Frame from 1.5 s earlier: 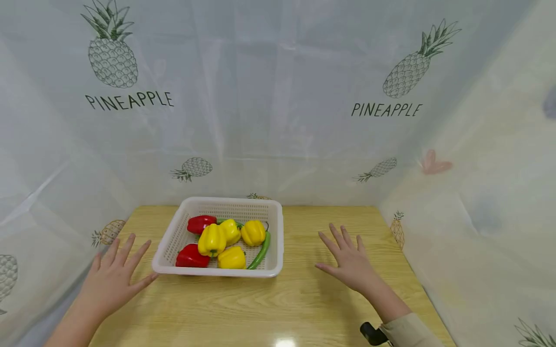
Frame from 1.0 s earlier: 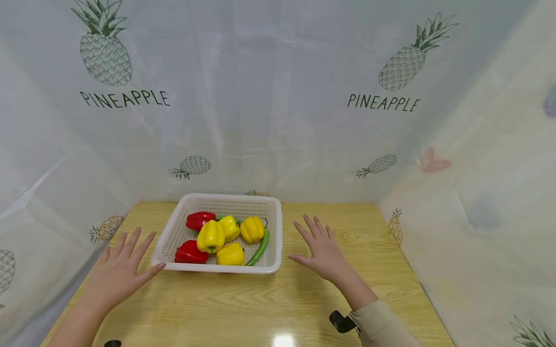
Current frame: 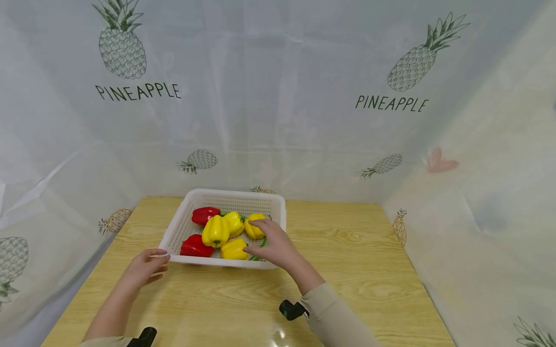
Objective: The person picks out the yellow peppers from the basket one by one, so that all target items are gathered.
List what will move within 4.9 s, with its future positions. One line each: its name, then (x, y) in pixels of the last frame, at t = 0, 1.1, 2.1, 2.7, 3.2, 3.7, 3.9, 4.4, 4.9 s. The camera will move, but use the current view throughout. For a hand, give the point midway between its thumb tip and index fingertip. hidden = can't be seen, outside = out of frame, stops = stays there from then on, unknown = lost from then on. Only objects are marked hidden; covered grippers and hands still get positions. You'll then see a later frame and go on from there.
yellow bell pepper: (215, 231) (215, 231) (216, 231) (215, 231) (222, 228) (233, 226) (235, 227) (244, 228) (262, 231)
right hand: (246, 238) (220, 236) (216, 230) (214, 229) (221, 227) (234, 225) (237, 226) (248, 230) (267, 234)

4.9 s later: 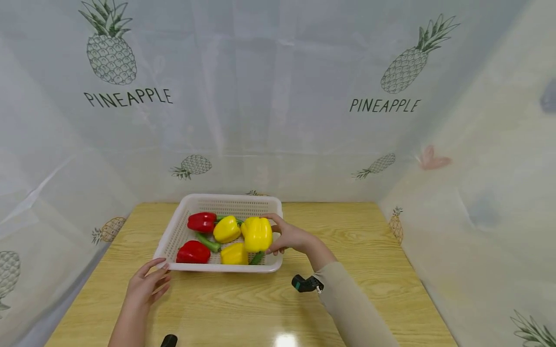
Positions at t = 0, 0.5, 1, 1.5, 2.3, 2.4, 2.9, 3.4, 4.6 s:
yellow bell pepper: (258, 234) (280, 229) (301, 225) (314, 225) (316, 228) (315, 229) (310, 227) (305, 225) (297, 229)
right hand: (263, 237) (285, 232) (307, 230) (321, 231) (328, 223) (326, 223) (318, 227) (313, 228) (303, 232)

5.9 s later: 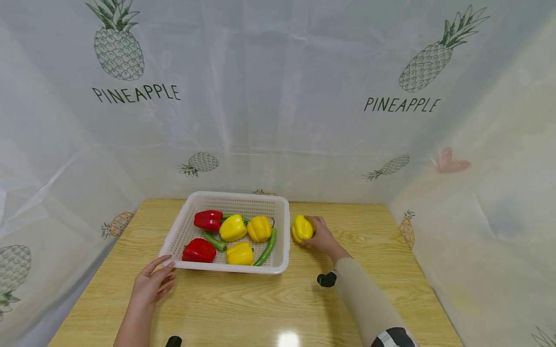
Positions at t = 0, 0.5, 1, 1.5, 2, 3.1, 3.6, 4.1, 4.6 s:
right hand: (304, 232) (305, 231) (308, 226) (299, 222) (276, 227) (248, 246) (242, 252) stops

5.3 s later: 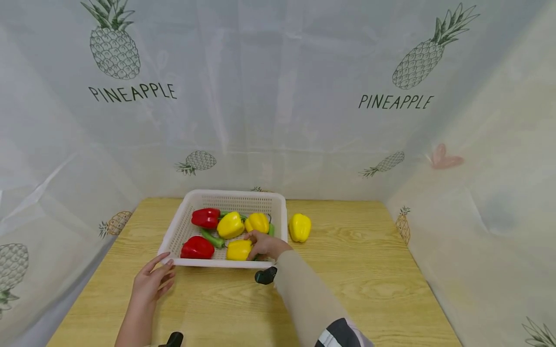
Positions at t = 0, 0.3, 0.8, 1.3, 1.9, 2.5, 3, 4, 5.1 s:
yellow bell pepper: (240, 251) (238, 250) (240, 250) (244, 249) (248, 243) (268, 234) (289, 234) (321, 244) (323, 242)
right hand: (245, 254) (243, 253) (240, 252) (239, 250) (245, 237) (267, 224) (290, 225) (320, 244) (323, 239)

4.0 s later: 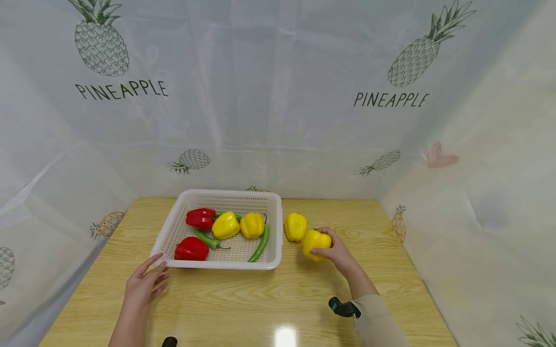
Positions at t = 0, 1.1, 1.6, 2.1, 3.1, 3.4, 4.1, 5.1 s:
yellow bell pepper: (316, 244) (319, 241) (319, 240) (320, 236) (319, 232) stops
right hand: (315, 244) (319, 239) (320, 236) (321, 231) (320, 227) (320, 227) (313, 212) (253, 220)

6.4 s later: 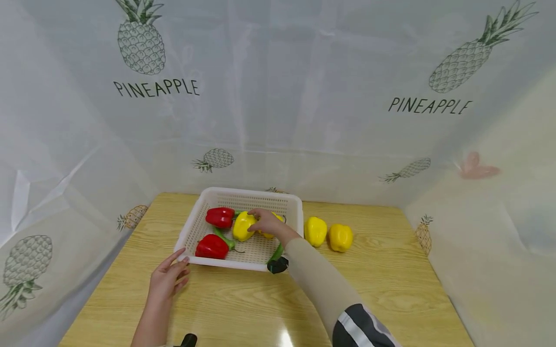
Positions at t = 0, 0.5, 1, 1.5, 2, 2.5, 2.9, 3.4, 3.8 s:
yellow bell pepper: (244, 227) (244, 229) (242, 229) (241, 233) (251, 239) (267, 238) (276, 235) (304, 237) (325, 245)
right hand: (247, 224) (242, 227) (241, 230) (240, 235) (249, 240) (266, 240) (278, 236) (306, 239) (328, 248)

